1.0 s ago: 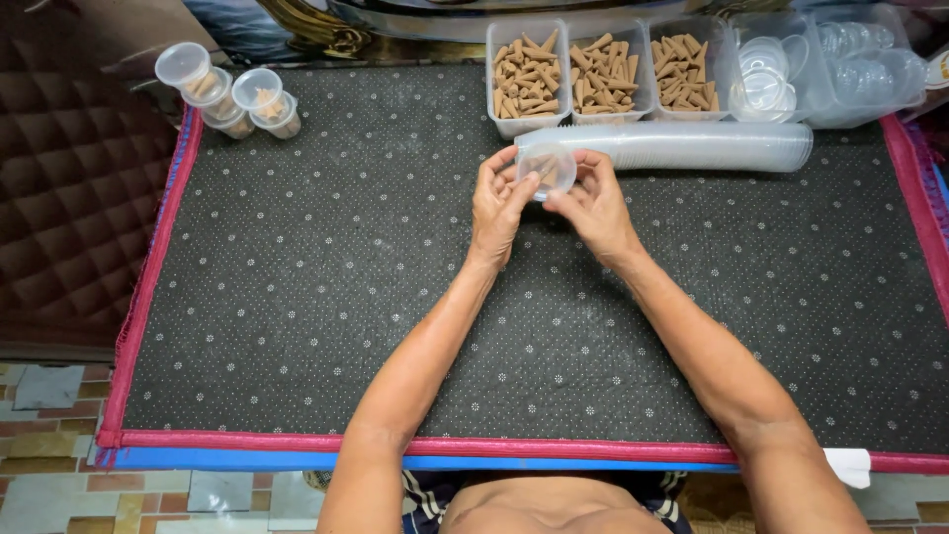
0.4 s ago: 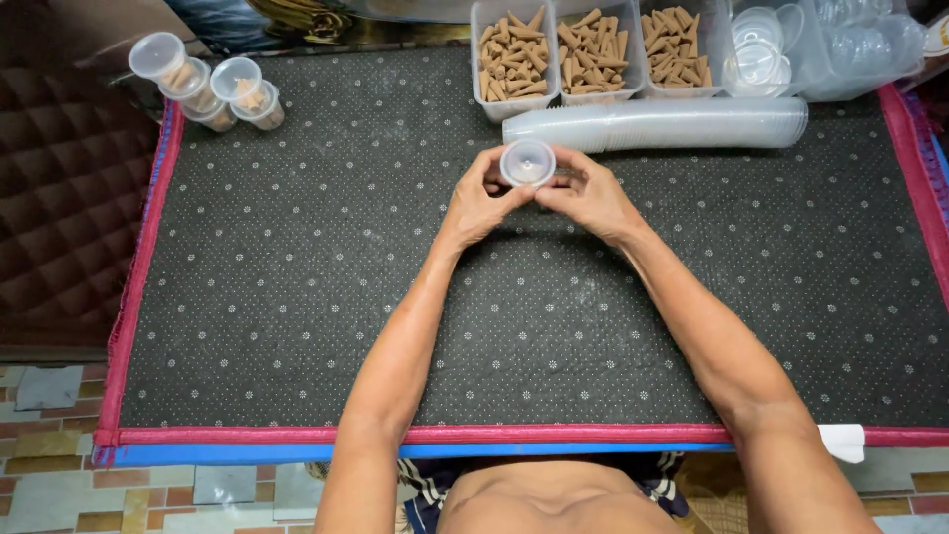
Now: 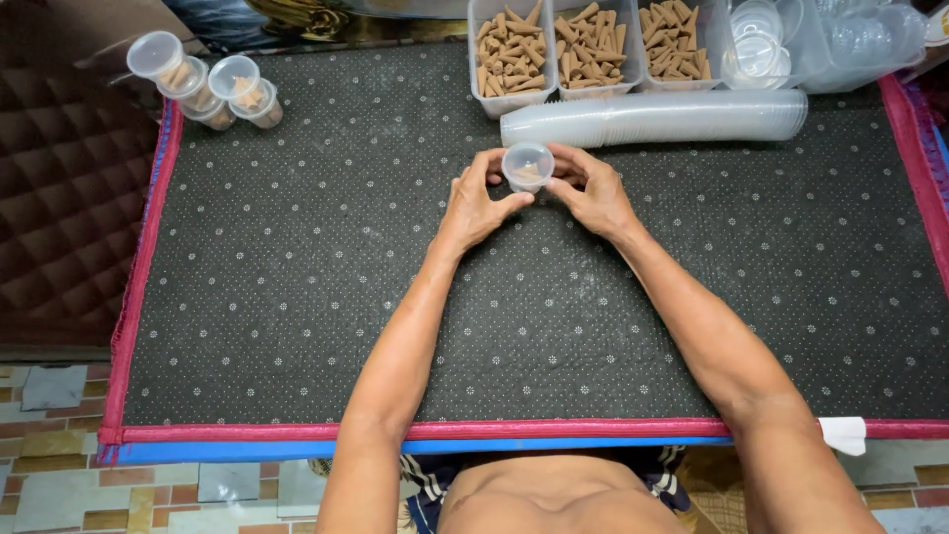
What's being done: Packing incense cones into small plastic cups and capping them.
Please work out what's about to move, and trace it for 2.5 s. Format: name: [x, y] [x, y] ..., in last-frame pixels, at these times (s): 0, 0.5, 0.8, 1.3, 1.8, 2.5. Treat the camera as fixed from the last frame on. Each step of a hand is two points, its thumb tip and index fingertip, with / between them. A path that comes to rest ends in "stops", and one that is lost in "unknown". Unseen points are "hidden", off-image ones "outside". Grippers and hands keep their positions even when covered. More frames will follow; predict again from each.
small clear lidded plastic cup of incense cones: [528, 168] [531, 171] [531, 173] [525, 171] [330, 154] [196, 49]
left hand: [536, 202]/[510, 152] [527, 205]/[512, 163] [529, 202]/[516, 171] [520, 198]/[509, 169] [338, 184]/[319, 159] [210, 81]/[171, 57]
right hand: [543, 184]/[544, 143] [538, 202]/[541, 163] [534, 197]/[542, 165] [530, 195]/[538, 165] [344, 178]/[341, 145] [214, 71]/[203, 38]

